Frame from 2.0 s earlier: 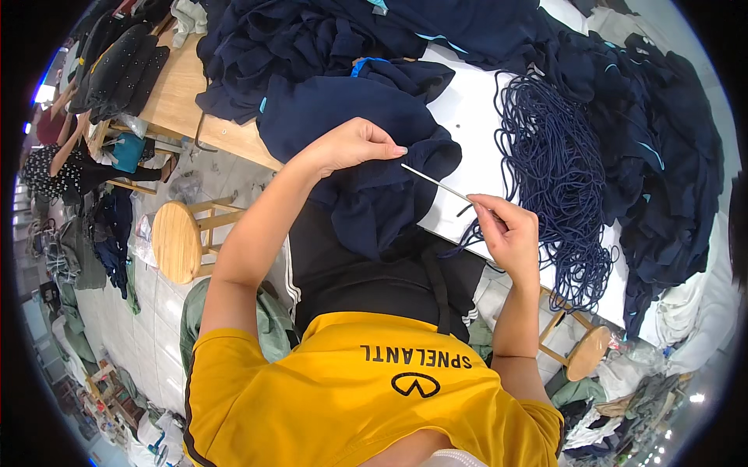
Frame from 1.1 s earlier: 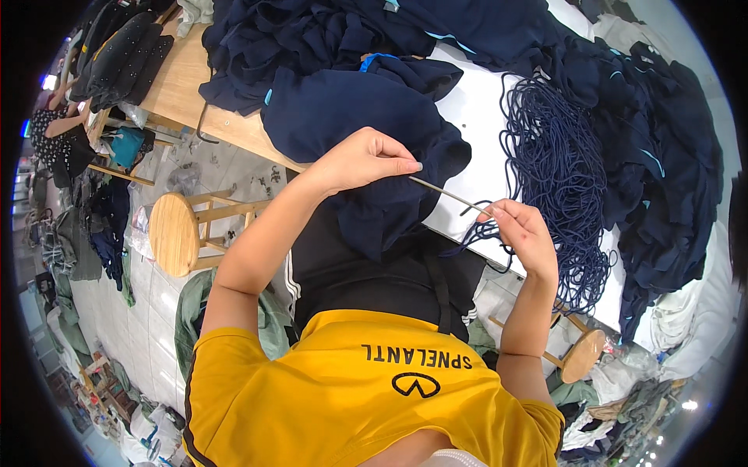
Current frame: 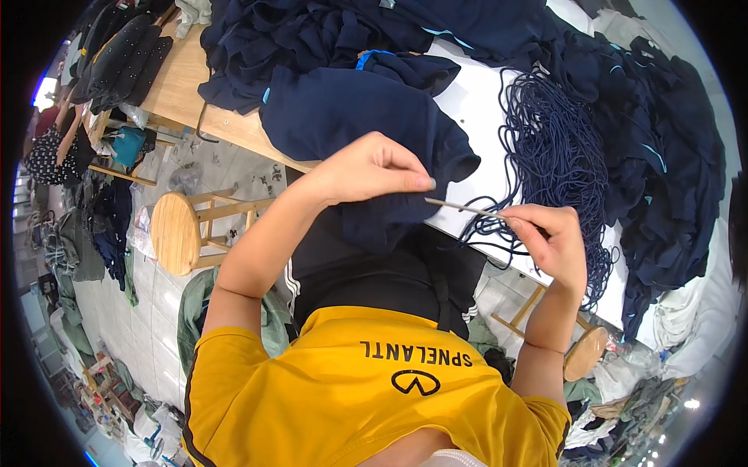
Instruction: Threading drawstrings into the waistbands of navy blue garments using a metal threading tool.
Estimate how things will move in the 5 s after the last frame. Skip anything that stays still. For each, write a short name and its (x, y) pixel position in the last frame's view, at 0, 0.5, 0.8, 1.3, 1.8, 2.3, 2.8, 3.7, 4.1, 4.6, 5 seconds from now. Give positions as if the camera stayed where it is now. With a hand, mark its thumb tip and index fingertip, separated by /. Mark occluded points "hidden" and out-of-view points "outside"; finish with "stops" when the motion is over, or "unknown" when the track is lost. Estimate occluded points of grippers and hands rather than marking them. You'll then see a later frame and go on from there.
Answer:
navy shorts with light blue trim: (368, 131) (374, 149) (379, 169) (374, 167) (381, 178) (388, 175) (391, 173) (414, 177) (386, 161) (413, 146) (409, 141)
navy drawstring: (482, 200) (491, 230) hidden hidden hidden hidden hidden hidden hidden hidden hidden
left hand: (428, 186)/(429, 189) (463, 233)/(460, 226) (398, 224)/(395, 199) (416, 238)/(412, 223) (391, 243)/(401, 228) (413, 231)/(404, 216) (413, 208)/(407, 194) (435, 166)/(439, 148) (450, 214)/(428, 209) (425, 127)/(414, 126) (410, 110)/(389, 117)
right hand: (511, 224)/(503, 217) (451, 256)/(455, 165) (484, 216)/(498, 212) (455, 221)/(468, 198) (458, 246)/(471, 207) (489, 209)/(495, 214) (526, 168)/(481, 174) (548, 167)/(547, 165) (491, 177)/(500, 171) (471, 167)/(474, 155) (472, 163)/(463, 169)

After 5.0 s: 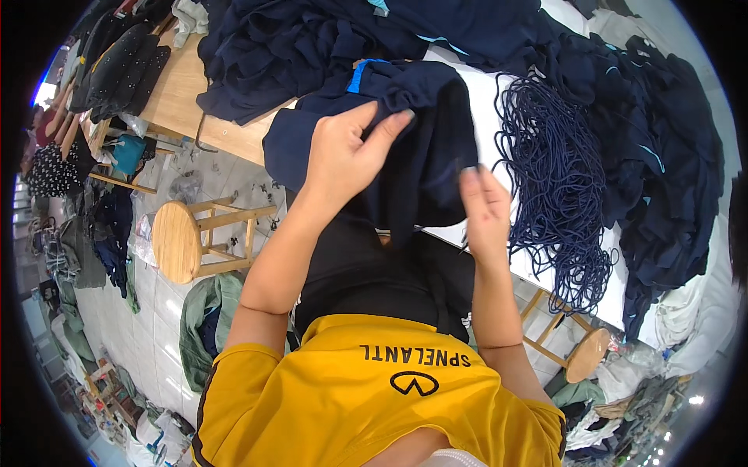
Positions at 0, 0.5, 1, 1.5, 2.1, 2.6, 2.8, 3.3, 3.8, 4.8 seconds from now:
navy shorts with light blue trim: (403, 152) (393, 164) (385, 168) (393, 171) (366, 168) (441, 186) (437, 202) (404, 191) (406, 181) (411, 161)
navy drawstring: hidden (469, 226) (433, 224) (445, 226) hidden hidden hidden hidden hidden hidden
left hand: (403, 121)/(383, 128) (357, 126)/(335, 134) (370, 136)/(360, 133) (359, 123)/(351, 113) (362, 121)/(366, 104) (434, 201)/(437, 198) (429, 217)/(441, 208) (440, 208)/(442, 199) unknown
right hand: (467, 171)/(458, 178) (478, 192)/(465, 203) (447, 209)/(445, 197) (468, 205)/(456, 219) (463, 239)/(494, 187) (577, 159)/(578, 160) (577, 159)/(574, 165) (484, 214)/(479, 161) (472, 245)/(544, 178) (566, 245)/(580, 246)

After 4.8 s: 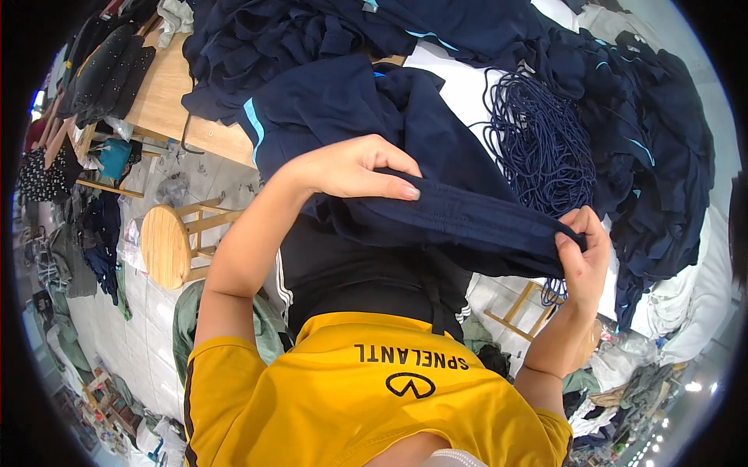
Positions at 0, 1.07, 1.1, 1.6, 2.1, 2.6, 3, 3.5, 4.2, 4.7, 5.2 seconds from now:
navy shorts with light blue trim: (403, 158) (389, 158) (389, 158) (388, 156) (381, 153) (380, 148) (377, 155) (375, 147) (395, 163) (365, 161) (358, 154)
left hand: (406, 198)/(410, 198) (418, 240)/(433, 230) (418, 239)/(433, 230) (427, 245)/(427, 226) (411, 233)/(412, 220) (419, 212)/(417, 193) (404, 244)/(392, 237) (319, 138)/(306, 129) (413, 202)/(411, 195) (416, 233)/(412, 223) (285, 106)/(271, 98)
right hand: (560, 239)/(574, 240) (544, 234)/(557, 230) (544, 233)/(557, 229) (536, 239)/(554, 242) (452, 251)/(481, 159) (473, 213)/(482, 188) (518, 189)/(520, 196) (483, 222)/(499, 157) (546, 184)/(553, 183) (486, 219)/(479, 150) (465, 225)/(508, 160)

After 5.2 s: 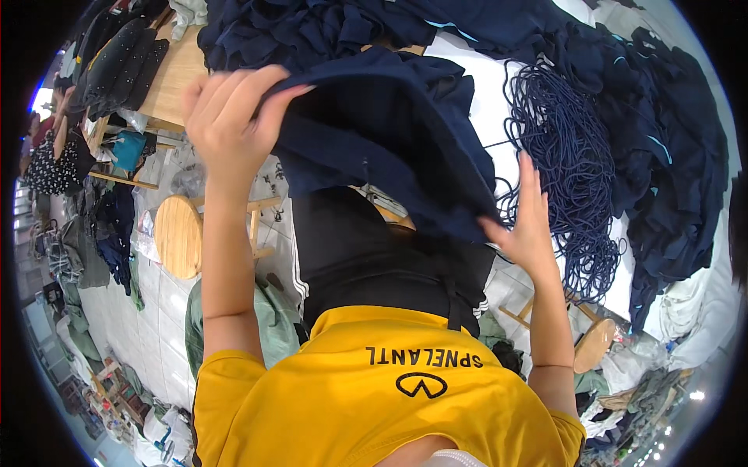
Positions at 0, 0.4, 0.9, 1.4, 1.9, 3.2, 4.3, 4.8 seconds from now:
navy shorts with light blue trim: (380, 140) (427, 153) (406, 152) (409, 156) (411, 141) (399, 151) (391, 136) (423, 134)
metal threading tool: hidden hidden hidden hidden hidden hidden (412, 144) (277, 150)
left hand: (305, 89)/(291, 80) (450, 146)/(451, 121) (434, 229)/(436, 218) (442, 238)/(440, 224) (349, 136)/(347, 121) (439, 227)/(437, 230) (445, 170)/(445, 142) (239, 168)/(267, 161)
right hand: (486, 217)/(531, 152) (545, 176)/(554, 169) (560, 183)/(569, 183) (539, 204)/(546, 178) (509, 195)/(551, 144) (547, 208)/(558, 211) (486, 194)/(517, 172) (541, 107)/(592, 93)

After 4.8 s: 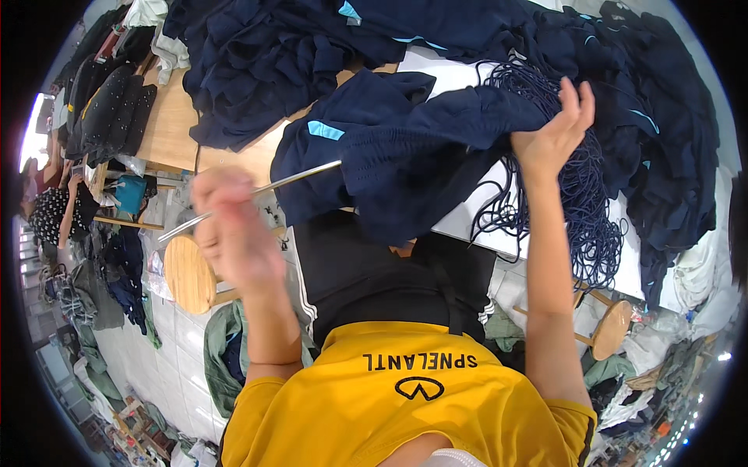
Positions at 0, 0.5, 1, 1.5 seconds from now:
navy shorts with light blue trim: (403, 152) (523, 138) (446, 175) (443, 176)
metal threading tool: (263, 189) (125, 252) (302, 115) (307, 136)
navy drawstring: hidden (331, 184) (385, 135) (394, 150)
left hand: (232, 209)/(256, 200) (100, 262)/(105, 254) (262, 113)/(259, 107) (269, 124)/(267, 126)
right hand: (513, 105)/(559, 81) (607, 147)/(623, 125) (398, 182)/(382, 133) (406, 184)/(400, 144)

